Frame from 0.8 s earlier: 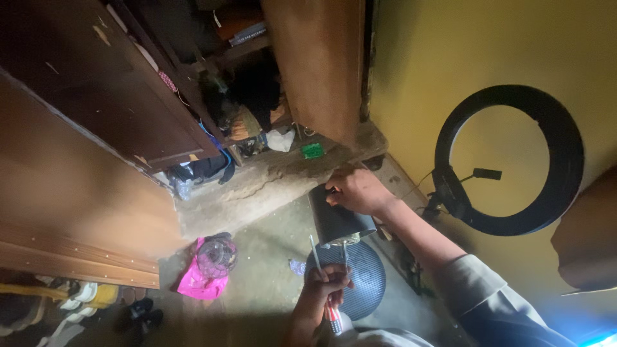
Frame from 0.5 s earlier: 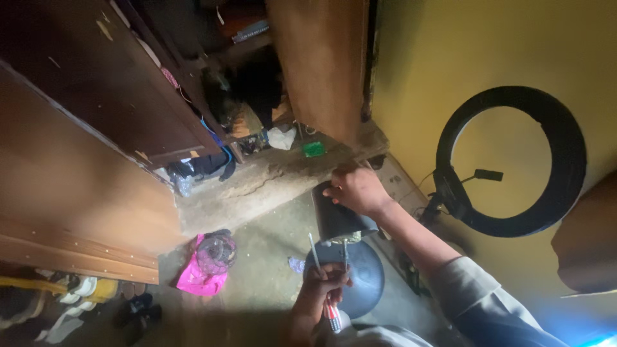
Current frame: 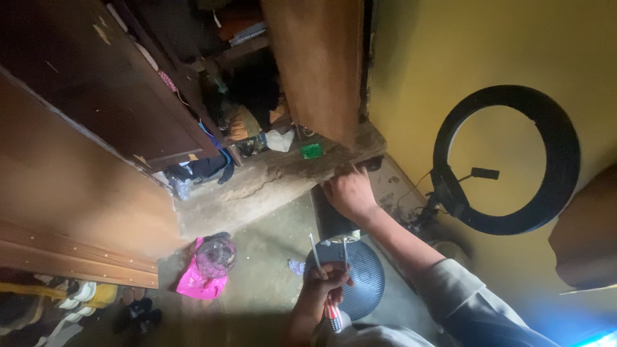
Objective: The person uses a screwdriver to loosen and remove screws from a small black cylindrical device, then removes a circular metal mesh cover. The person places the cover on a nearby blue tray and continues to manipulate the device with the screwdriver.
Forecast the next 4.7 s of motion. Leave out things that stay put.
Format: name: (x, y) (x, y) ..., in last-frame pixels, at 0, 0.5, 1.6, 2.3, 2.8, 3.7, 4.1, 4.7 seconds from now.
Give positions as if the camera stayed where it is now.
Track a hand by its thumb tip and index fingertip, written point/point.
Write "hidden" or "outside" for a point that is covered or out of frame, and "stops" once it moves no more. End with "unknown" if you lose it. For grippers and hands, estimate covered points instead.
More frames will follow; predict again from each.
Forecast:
right hand: (325, 185)/(335, 181) (330, 199)/(327, 185) (338, 180)/(344, 182) (350, 185)/(348, 186) (349, 188)/(342, 186) (356, 203)/(353, 200) (358, 203)/(351, 202) (328, 210)/(322, 187)

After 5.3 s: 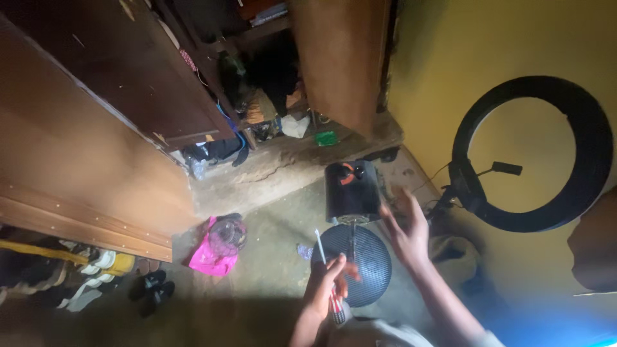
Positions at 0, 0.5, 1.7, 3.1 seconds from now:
screwdriver with red and white striped handle: (330, 280) (361, 289) outside outside
left hand: (341, 255)/(351, 267) (361, 265)/(380, 284) (510, 338)/(519, 336) outside
right hand: (382, 213)/(398, 191) (379, 319)/(377, 303) outside outside

